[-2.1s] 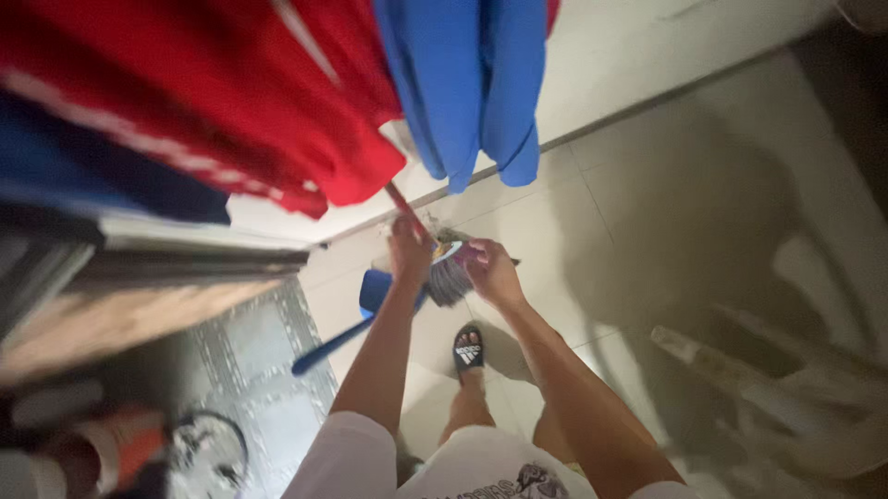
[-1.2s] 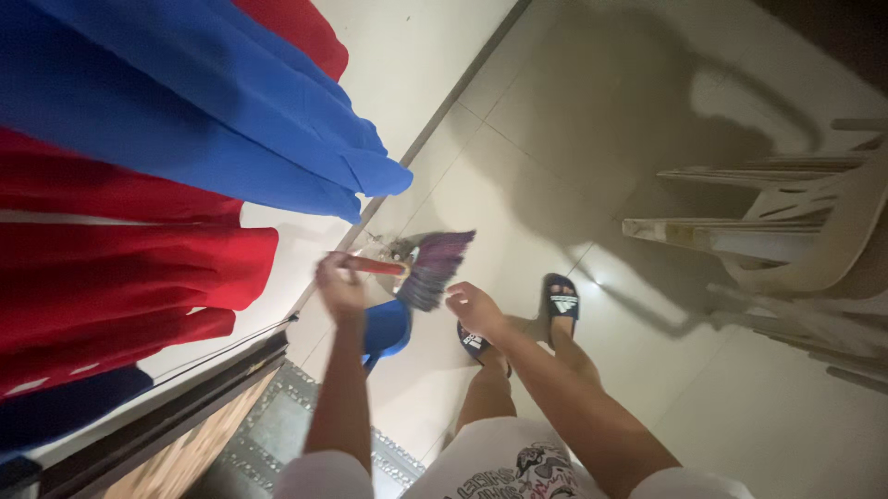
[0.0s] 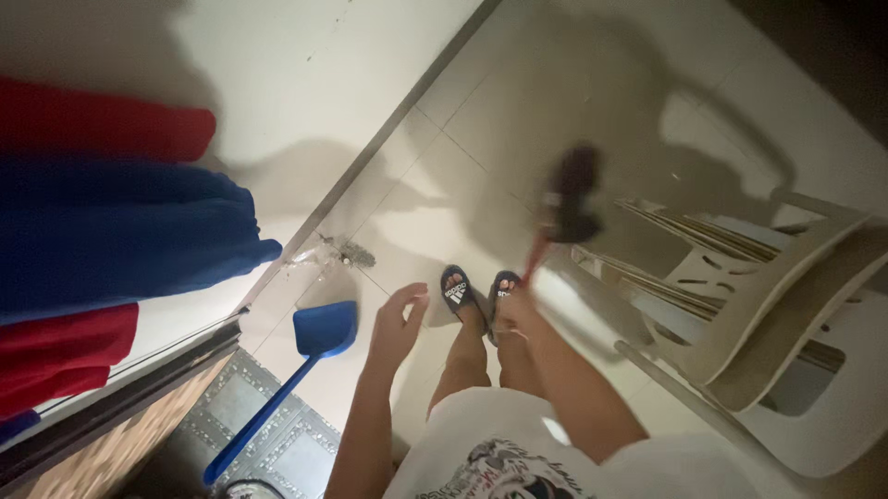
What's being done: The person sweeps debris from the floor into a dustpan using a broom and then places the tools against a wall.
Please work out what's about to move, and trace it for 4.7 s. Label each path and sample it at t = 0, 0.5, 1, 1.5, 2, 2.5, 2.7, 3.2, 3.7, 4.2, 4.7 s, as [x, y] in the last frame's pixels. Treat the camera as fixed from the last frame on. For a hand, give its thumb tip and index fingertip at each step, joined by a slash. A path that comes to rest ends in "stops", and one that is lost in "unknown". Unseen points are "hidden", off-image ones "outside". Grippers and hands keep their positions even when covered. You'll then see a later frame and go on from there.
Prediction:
broom with red handle: [549, 229] [535, 188] [437, 190] [700, 108] [515, 106] [671, 85] [604, 132] [522, 114] [575, 71] [678, 19] [802, 52]
left hand: [423, 300]/[422, 286] [417, 264]/[414, 259] [418, 241]/[418, 235] [445, 187]/[444, 184] [468, 167]/[464, 161] [427, 194]/[426, 188] [410, 210]/[410, 205] [402, 202]/[402, 197] [456, 149]/[454, 147] [462, 102]/[462, 99] [490, 74]/[488, 76]
right hand: [510, 290]/[514, 290] [607, 363]/[614, 312] [465, 297]/[464, 281] [629, 239]/[660, 228] [525, 216]/[530, 198] [666, 212]/[676, 189] [600, 203]/[606, 187] [602, 258]/[610, 236] [581, 178]/[583, 166] [673, 189]/[688, 176] [753, 69]/[769, 60]

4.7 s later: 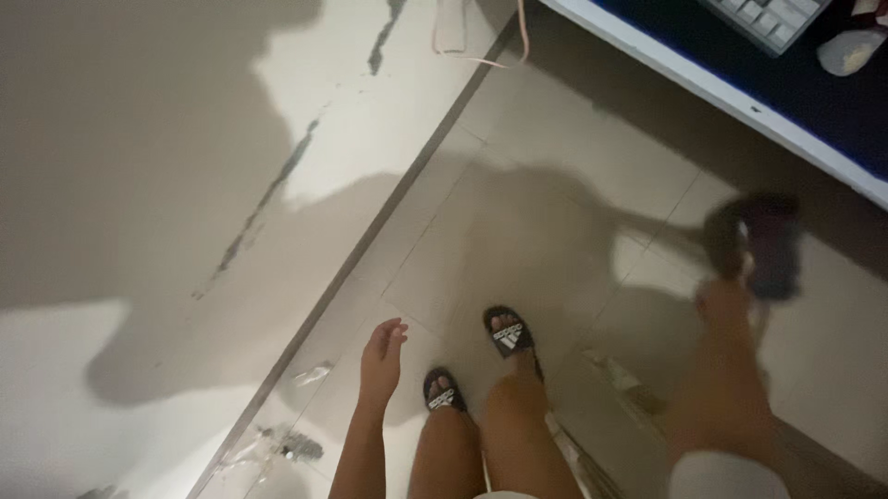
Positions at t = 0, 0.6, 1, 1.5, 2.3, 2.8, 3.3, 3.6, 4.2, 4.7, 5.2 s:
broom with red handle: [749, 270] [549, 82] [564, 83] [513, 122] [610, 165] [583, 204] [524, 262] [538, 260] [500, 191] [370, 339] [514, 238]
left hand: [396, 331]/[398, 322] [398, 327]/[399, 318] [397, 328]/[397, 319] [393, 333]/[395, 322] [420, 326]/[422, 315] [412, 336]/[414, 322] [388, 368]/[391, 352] [386, 364]/[391, 347] [329, 398]/[330, 383] [299, 444]/[303, 427] outside/[292, 483]
right hand: [699, 286]/[714, 270] [602, 186]/[599, 164] [604, 171]/[609, 167] [546, 227]/[548, 215] [628, 256]/[637, 243] [695, 396]/[694, 371] [523, 402]/[529, 377] [652, 470]/[658, 452] [555, 268]/[568, 254] [516, 401]/[515, 386] [553, 301]/[561, 298]

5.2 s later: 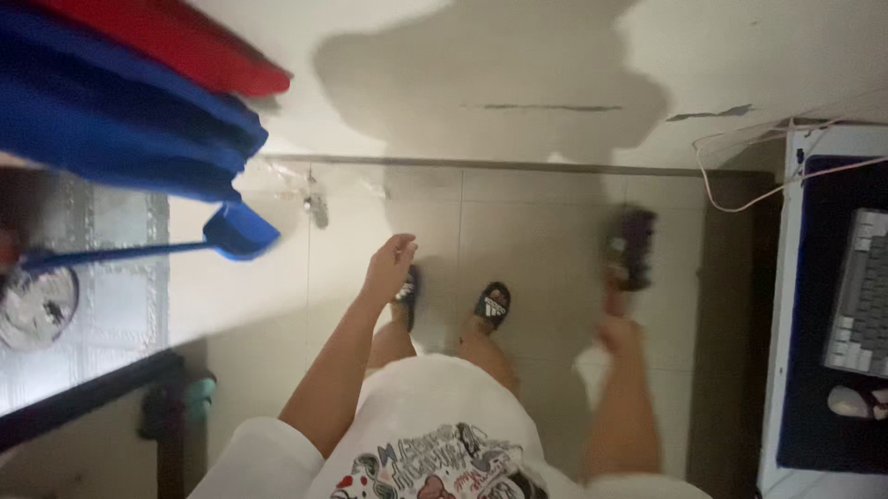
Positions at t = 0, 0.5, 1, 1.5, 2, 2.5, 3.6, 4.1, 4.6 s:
broom with red handle: [619, 274] [433, 234] [470, 249] [462, 245] [403, 246] [389, 257] [64, 218] [200, 217] [243, 198]
blue long-handled dustpan: [207, 245] [207, 245] [207, 245] [207, 245] [207, 245] [207, 245] [207, 245] [223, 243] [238, 242]
left hand: [412, 246]/[411, 238] [348, 265]/[347, 256] [300, 270]/[307, 260] [289, 289]/[295, 280] [263, 318]/[270, 306] [212, 307]/[220, 296] [50, 274]/outside [41, 278]/[29, 277] [90, 284]/[89, 275]
right hand: [596, 318]/[598, 322] [492, 338]/[488, 335] [432, 312]/[434, 317] [485, 382]/[490, 377] [409, 318]/[414, 308] [395, 356]/[403, 352] [154, 278]/[149, 255] [248, 262]/[251, 255] [290, 280]/[298, 264]

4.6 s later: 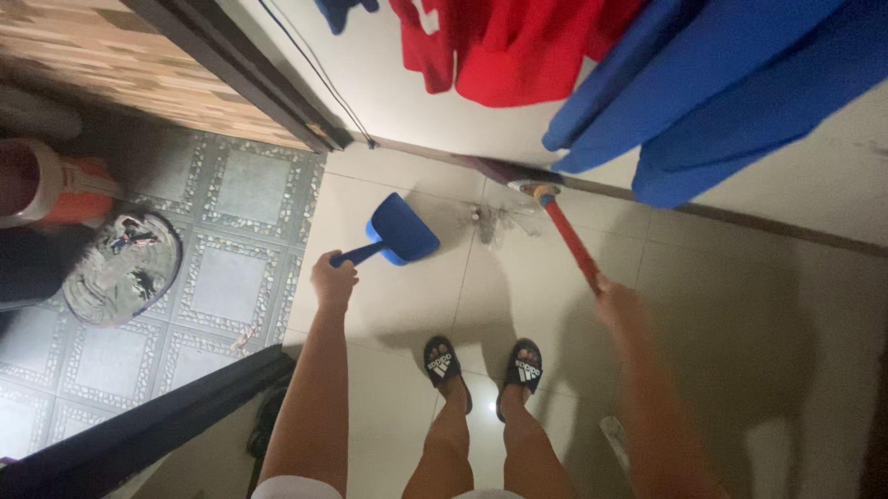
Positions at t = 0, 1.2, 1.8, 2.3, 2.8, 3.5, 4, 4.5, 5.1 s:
broom with red handle: [545, 197] [452, 263] [467, 257] [556, 237] [422, 285] [397, 282] [523, 249] [390, 281] [346, 311]
blue long-handled dustpan: [383, 243] [402, 250] [402, 248] [391, 260] [375, 269] [369, 265] [355, 283] [353, 289] [341, 322]
left hand: [347, 265]/[341, 254] [368, 242]/[370, 234] [366, 244]/[371, 237] [337, 281]/[332, 265] [320, 269]/[323, 260] [322, 273]/[325, 263] [290, 314]/[288, 300] [289, 330]/[281, 317] [265, 370]/[260, 359]
right hand: [598, 299]/[602, 282] [484, 356]/[488, 348] [487, 353]/[491, 349] [612, 363]/[620, 356] [487, 385]/[484, 373] [455, 381]/[455, 360] [549, 341]/[556, 328] [504, 384]/[496, 365] [419, 389]/[422, 375]

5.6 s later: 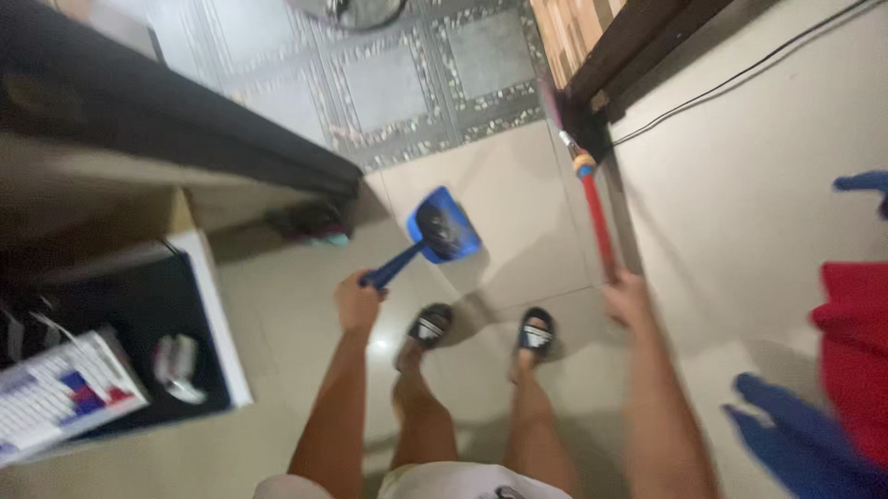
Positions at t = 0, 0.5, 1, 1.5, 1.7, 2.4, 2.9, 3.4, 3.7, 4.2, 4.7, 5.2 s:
broom with red handle: [584, 165] [453, 197] [458, 247] [536, 198] [489, 259] [521, 230] [480, 282] [456, 288] [444, 336] [503, 297] [446, 351] [540, 257]
blue long-handled dustpan: [420, 245] [414, 295] [396, 321] [391, 324] [398, 316] [388, 347] [386, 353] [376, 381] [372, 379] [364, 397] [373, 395] [413, 312]
left hand: [376, 283]/[375, 270] [382, 364]/[382, 352] [369, 389]/[368, 378] [361, 368]/[362, 355] [373, 349]/[370, 335] [359, 393]/[359, 379] [371, 398]/[358, 388] [347, 430]/[347, 418] [344, 432]/[341, 417] [332, 451]/[335, 435] [347, 454]/[348, 444] [401, 437]/[399, 425]
right hand: [605, 297]/[612, 283] [487, 291]/[492, 272] [549, 297]/[543, 288] [600, 300]/[601, 284] [544, 359]/[541, 345] [572, 335]/[575, 321] [638, 392]/[622, 352] [518, 378]/[521, 360] [601, 423]/[587, 389] [545, 387]/[547, 364] [611, 465]/[594, 421] [654, 428]/[658, 388]

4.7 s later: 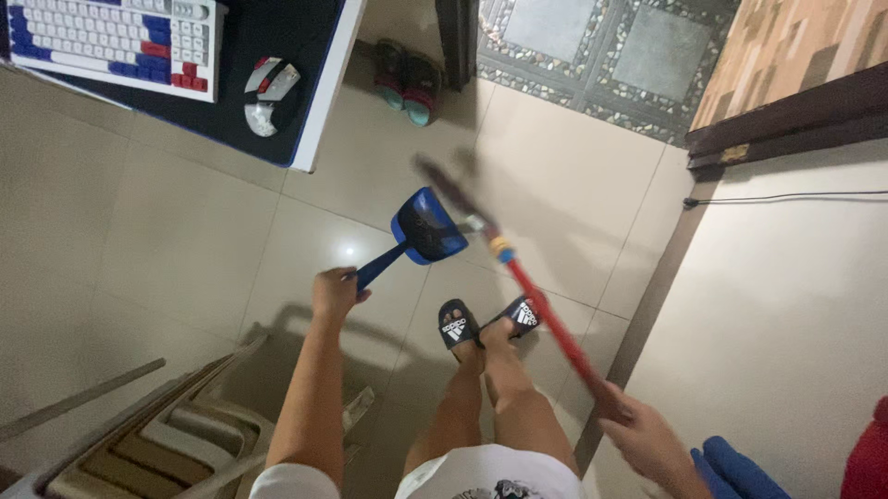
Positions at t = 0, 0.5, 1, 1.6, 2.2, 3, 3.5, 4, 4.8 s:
broom with red handle: [502, 249] [651, 222] [520, 287] [384, 264] [562, 216] [628, 161] [515, 245] [580, 243] [566, 229]
blue long-handled dustpan: [407, 245] [479, 206] [486, 186] [482, 143] [440, 170] [464, 213] [477, 206] [475, 211] [427, 224]
left hand: [354, 277]/[357, 272] [396, 302]/[399, 291] [407, 288]/[410, 277] [383, 283]/[387, 269] [346, 302]/[350, 290] [402, 245]/[408, 240] [453, 210]/[457, 212] [452, 215]/[456, 218] [383, 228]/[389, 228]
right hand: [598, 421]/[598, 382] [658, 413]/[674, 389] [579, 452]/[572, 434] [443, 296]/[426, 307] [643, 307]/[640, 301] [623, 268]/[629, 254] [574, 393]/[575, 360] [559, 341]/[570, 325] [548, 320]/[551, 318]

